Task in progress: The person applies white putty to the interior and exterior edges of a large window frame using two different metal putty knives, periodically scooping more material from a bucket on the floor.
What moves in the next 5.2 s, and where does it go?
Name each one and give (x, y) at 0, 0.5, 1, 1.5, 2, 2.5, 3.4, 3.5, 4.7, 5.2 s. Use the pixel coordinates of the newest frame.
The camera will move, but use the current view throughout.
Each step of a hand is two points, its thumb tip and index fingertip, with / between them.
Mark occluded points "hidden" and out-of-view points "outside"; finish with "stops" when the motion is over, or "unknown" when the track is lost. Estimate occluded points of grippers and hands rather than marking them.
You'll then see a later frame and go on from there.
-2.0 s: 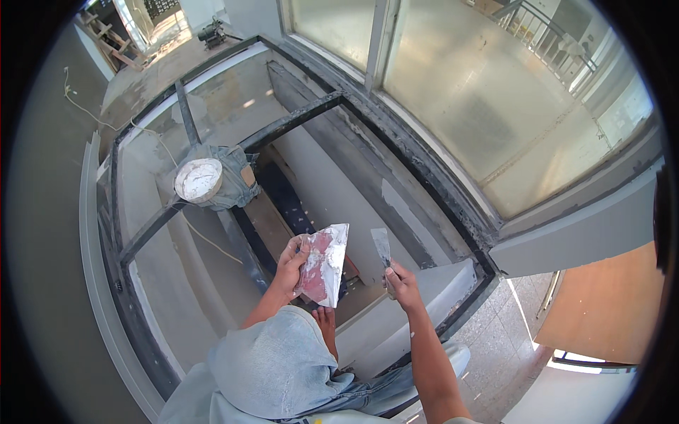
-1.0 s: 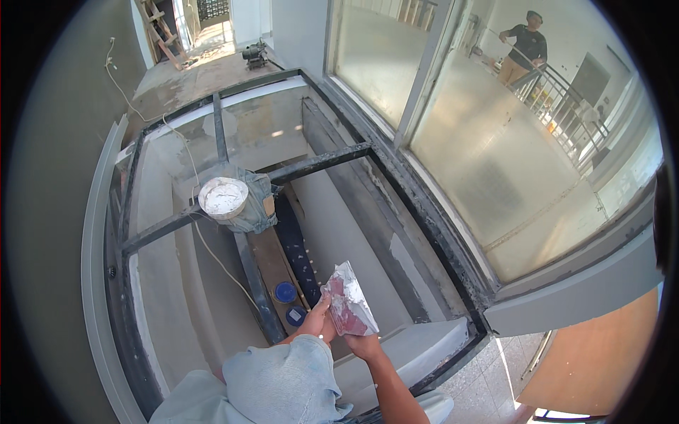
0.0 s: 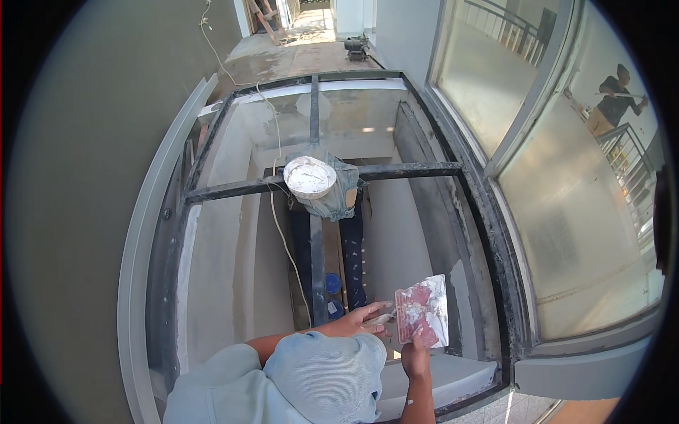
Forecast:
wide red putty knife: (421, 314) (442, 325) (434, 342) (431, 346) (437, 350) (463, 369) (433, 379) (433, 376) (450, 302) (444, 285)
narrow metal putty knife: (380, 318) (298, 184) (299, 182) (304, 191) (304, 191) (304, 191) (304, 191) (304, 191) hidden hidden
left hand: (383, 323)/(389, 303) (305, 194)/(296, 181) (305, 182)/(291, 178) (307, 197)/(294, 182) (318, 270)/(297, 252) (317, 259)/(296, 242) (313, 260)/(294, 248) (311, 258)/(292, 247) (385, 177)/(383, 161) (389, 179)/(394, 159)
right hand: (419, 329)/(407, 326) (440, 337)/(427, 325) (426, 353)/(419, 345) (420, 362)/(418, 363) (445, 362)/(441, 361) (466, 379)/(469, 370) (441, 382)/(437, 375) (439, 378)/(436, 372) (445, 308)/(450, 301) (444, 285)/(445, 285)

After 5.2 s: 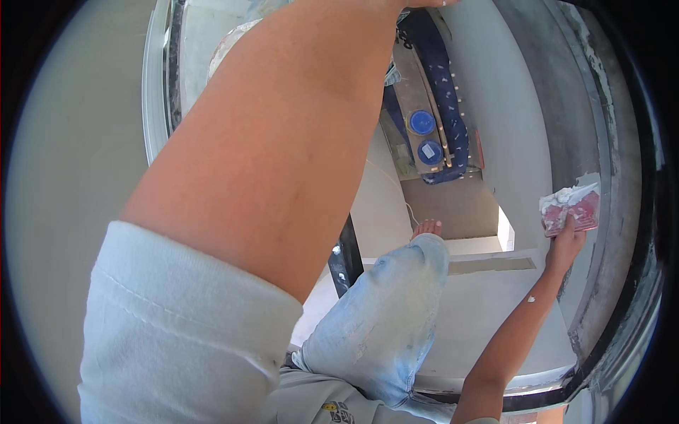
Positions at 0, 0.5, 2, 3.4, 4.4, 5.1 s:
wide red putty knife: (570, 210) (534, 235) (516, 280) (517, 302) (505, 289) (603, 198)
right hand: (570, 214)/(569, 207) (538, 238)/(541, 229) (514, 289)/(518, 275) (518, 309)/(522, 296) (508, 297)/(510, 284) (591, 222)/(605, 209)

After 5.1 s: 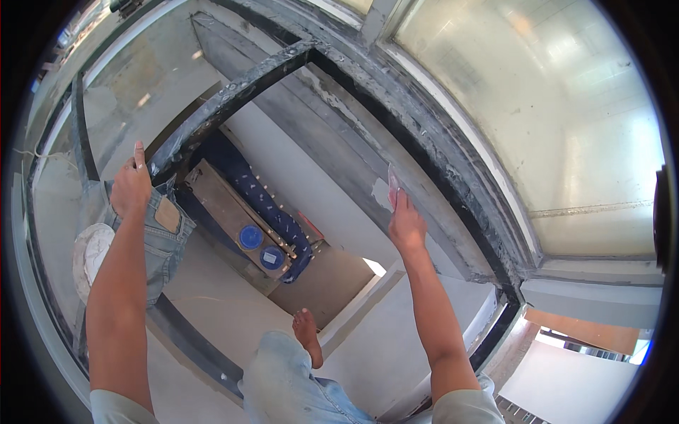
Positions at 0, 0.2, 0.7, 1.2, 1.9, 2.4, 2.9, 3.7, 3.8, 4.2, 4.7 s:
wide red putty knife: (394, 189) (392, 186) (397, 191) (391, 195) (388, 175) (381, 173) (367, 165) (367, 137) (363, 138) (373, 141) (360, 135)
right hand: (398, 212)/(402, 193) (390, 204)/(399, 187) (401, 214)/(401, 195) (401, 221)/(391, 197) (395, 199)/(390, 179) (387, 189)/(382, 176) (376, 186)/(372, 179) (372, 153)/(371, 147) (367, 155)/(367, 149) (378, 158)/(377, 148) (364, 153)/(361, 144)

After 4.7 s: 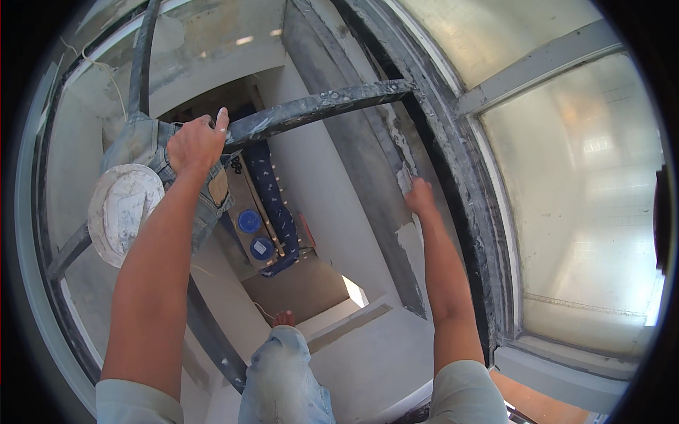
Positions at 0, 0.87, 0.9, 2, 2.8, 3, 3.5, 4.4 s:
wide red putty knife: (410, 177) (382, 180) (375, 185) (385, 163) (403, 136) (396, 140) (394, 156) (377, 127)
right hand: (407, 194)/(407, 185) (396, 177)/(396, 171) (389, 179)/(390, 172) (394, 160)/(394, 154) (396, 149)/(400, 143) (394, 155)/(398, 150) (394, 172)/(399, 166) (389, 138)/(380, 130)

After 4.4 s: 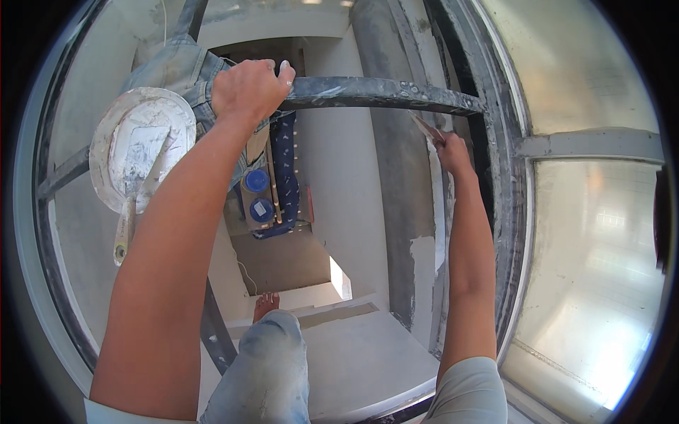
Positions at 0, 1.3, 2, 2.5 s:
wide red putty knife: (430, 131) (437, 184) (430, 183) (435, 289)
left hand: (285, 68)/(265, 77) (283, 66)/(265, 76) (282, 63)/(263, 68) (284, 60)/(259, 63)
right hand: (438, 146)/(430, 136) (442, 205)/(437, 188) (441, 201)/(435, 190) (441, 304)/(435, 292)

